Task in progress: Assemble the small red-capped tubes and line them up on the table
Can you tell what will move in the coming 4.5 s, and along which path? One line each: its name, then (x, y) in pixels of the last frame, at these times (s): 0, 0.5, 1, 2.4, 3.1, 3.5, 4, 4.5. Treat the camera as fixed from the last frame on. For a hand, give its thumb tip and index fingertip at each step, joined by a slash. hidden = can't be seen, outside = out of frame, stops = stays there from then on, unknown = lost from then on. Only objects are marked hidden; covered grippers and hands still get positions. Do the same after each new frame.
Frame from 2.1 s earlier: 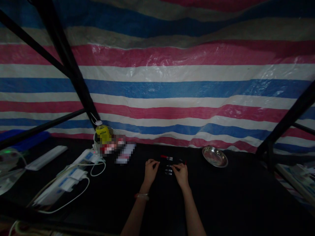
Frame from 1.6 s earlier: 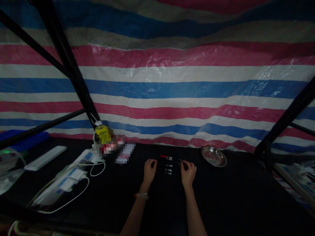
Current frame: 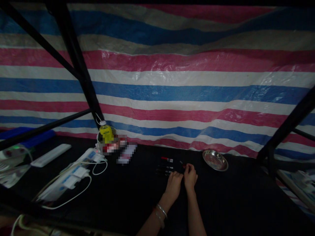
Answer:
black tube with silver end: (182, 172) (173, 166) (174, 165) (167, 161) (167, 163) (169, 163) (170, 162) (168, 161)
left hand: (180, 177)/(184, 180) (174, 166)/(175, 163) (173, 165)/(174, 163) (161, 161)/(161, 159) (160, 160)/(158, 157) (163, 162)/(161, 159) (165, 163)/(164, 162) (162, 163)/(161, 161)
right hand: (188, 166)/(186, 165) (182, 164)/(180, 165) (176, 164)/(175, 167) (179, 162)/(177, 165) (179, 162)/(177, 166) (178, 163)/(176, 166) (175, 162)/(177, 158) (171, 158)/(172, 155)

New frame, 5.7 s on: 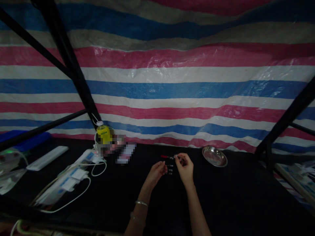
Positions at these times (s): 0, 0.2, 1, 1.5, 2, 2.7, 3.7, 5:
left hand: (166, 161)/(165, 166) (164, 158)/(163, 163) (159, 158)/(159, 159) (159, 158)/(159, 159) (159, 157)/(158, 159) (163, 161)/(164, 161) (157, 162)/(155, 161) (169, 169)/(169, 163)
right hand: (176, 156)/(177, 157) (177, 157)/(178, 156) (173, 163)/(171, 161) (182, 162)/(183, 158) (182, 160)/(181, 159) (172, 165)/(170, 161) (164, 171)/(162, 168) (169, 166)/(168, 165)

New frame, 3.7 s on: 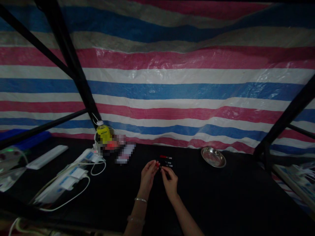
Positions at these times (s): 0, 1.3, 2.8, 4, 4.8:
red tube with silver end: (166, 157) (166, 157) (167, 157) (165, 160) (166, 164)
left hand: (156, 162)/(154, 161) (168, 169)/(168, 164) (168, 155)/(167, 153) (163, 164)/(163, 159) (164, 169)/(164, 166)
right hand: (163, 171)/(161, 168) (168, 166)/(167, 165) (174, 164)/(175, 162) (175, 164)/(176, 162) (170, 162)/(171, 156)

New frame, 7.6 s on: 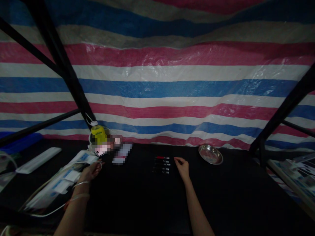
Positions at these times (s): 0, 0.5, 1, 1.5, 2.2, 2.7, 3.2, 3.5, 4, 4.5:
black tube with silver end: (162, 172) (162, 172) (162, 172) (162, 172) (162, 173) (170, 160) (170, 162) (165, 166) (162, 174) (160, 174)
right hand: (175, 159)/(174, 158) (175, 159)/(174, 158) (175, 159)/(174, 158) (177, 163)/(176, 161) (166, 177)/(167, 171) (173, 167)/(173, 165) (173, 165)/(171, 166) (170, 168)/(168, 169) (167, 173)/(166, 176) unknown

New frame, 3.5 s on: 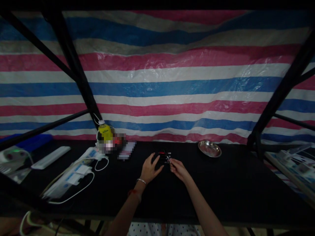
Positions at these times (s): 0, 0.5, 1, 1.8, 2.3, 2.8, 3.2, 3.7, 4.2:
black tube with silver end: (167, 157) (164, 165) stops
left hand: (161, 165)/(159, 156) (163, 166)/(162, 165) (164, 164)/(164, 164) (164, 165)/(163, 164) (163, 164)/(164, 163) (163, 165)/(162, 164) (164, 165)/(163, 164) (163, 164)/(163, 164) (159, 158)/(159, 158)
right hand: (171, 159)/(169, 161) (168, 163)/(168, 167) unknown

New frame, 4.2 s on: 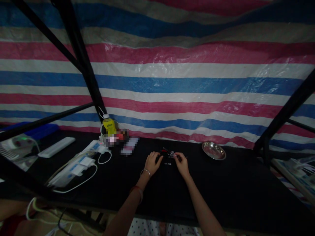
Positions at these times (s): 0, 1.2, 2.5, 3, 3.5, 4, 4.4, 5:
black tube with silver end: (169, 157) (169, 157) (169, 157) (169, 157) (169, 157) (169, 157) (169, 157) (177, 148)
left hand: (162, 157)/(161, 157) (163, 156)/(163, 152) (164, 154)/(163, 155) (167, 157)/(165, 157) (166, 159)/(165, 158) (164, 157)/(166, 158) (164, 156)/(166, 157) (156, 151)/(157, 152)
right hand: (174, 156)/(174, 155) (170, 159)/(169, 160) (190, 153)/(189, 151) (189, 155)/(189, 152) (187, 157)/(186, 152) (182, 157)/(182, 152) (174, 158)/(172, 155) (181, 152)/(181, 153)

